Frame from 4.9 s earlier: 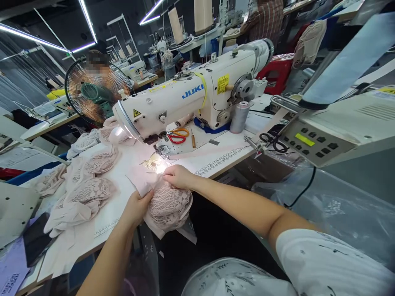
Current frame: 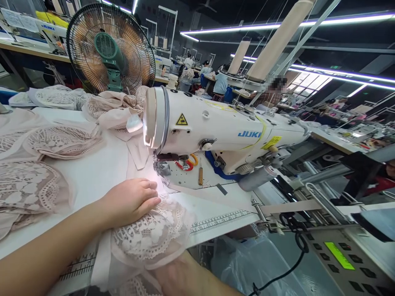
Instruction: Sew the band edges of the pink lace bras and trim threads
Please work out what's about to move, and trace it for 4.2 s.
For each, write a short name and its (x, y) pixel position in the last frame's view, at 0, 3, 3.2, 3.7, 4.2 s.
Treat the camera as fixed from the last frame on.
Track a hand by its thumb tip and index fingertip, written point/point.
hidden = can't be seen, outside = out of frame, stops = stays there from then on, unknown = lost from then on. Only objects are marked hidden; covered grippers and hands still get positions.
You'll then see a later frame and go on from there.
pink lace bra: (148, 238) (129, 228) (127, 223) (125, 212) (125, 214)
right hand: (153, 274)/(126, 251) (169, 207)/(160, 200) (165, 203)/(160, 196) (161, 196)/(158, 178) (157, 193)/(157, 175)

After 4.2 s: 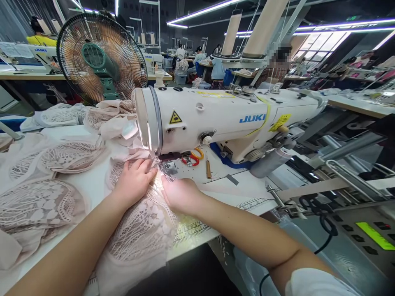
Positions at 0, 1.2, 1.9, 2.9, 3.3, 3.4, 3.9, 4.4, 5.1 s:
pink lace bra: (139, 218) (138, 213) (147, 213) (149, 212) (151, 212) (151, 212) (150, 210) (148, 205) (152, 206)
left hand: (143, 177)/(155, 170) (151, 181)/(151, 176) (148, 186)/(157, 182) (163, 191)/(162, 184) (165, 187)/(158, 185) (164, 186)/(159, 183) (164, 181)/(158, 181) (161, 181)/(155, 178) (160, 191)/(154, 189)
right hand: (166, 193)/(163, 176) (164, 209)/(174, 220) (171, 210)/(173, 219) (176, 204)/(171, 202) (177, 200)/(173, 201) (177, 198)/(173, 200) (175, 194)/(172, 196) (174, 192)/(171, 193) (173, 194)/(169, 193)

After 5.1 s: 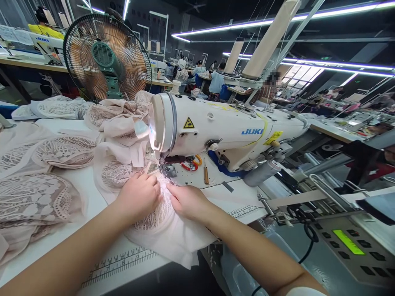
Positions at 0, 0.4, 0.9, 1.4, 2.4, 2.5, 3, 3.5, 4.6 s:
pink lace bra: (151, 207) (152, 196) (151, 194) (145, 181) (144, 163) (144, 162) (140, 157) (136, 156) (131, 148)
left hand: (160, 192)/(154, 191) (160, 202)/(150, 184) (144, 212)/(142, 176) (138, 195)/(137, 170) (133, 166)/(133, 149) (133, 164)/(134, 148) (164, 212)/(166, 198) (158, 205)/(164, 206) (151, 194)/(157, 192)
right hand: (173, 197)/(169, 195) (172, 193)/(168, 193) (177, 198)/(170, 196) (177, 199)/(166, 180) (180, 199)/(169, 191) (181, 199)/(170, 191) (189, 215)/(183, 214) (192, 220)/(178, 214) (178, 200)/(167, 189)

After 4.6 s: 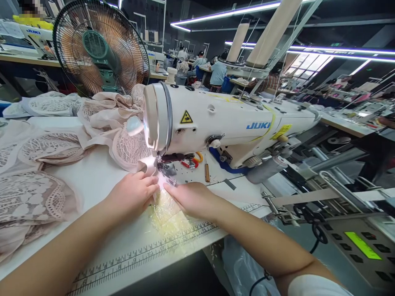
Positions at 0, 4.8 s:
pink lace bra: (32, 179) (164, 292)
left hand: (148, 194)/(155, 191) outside
right hand: (177, 200)/(166, 188) outside

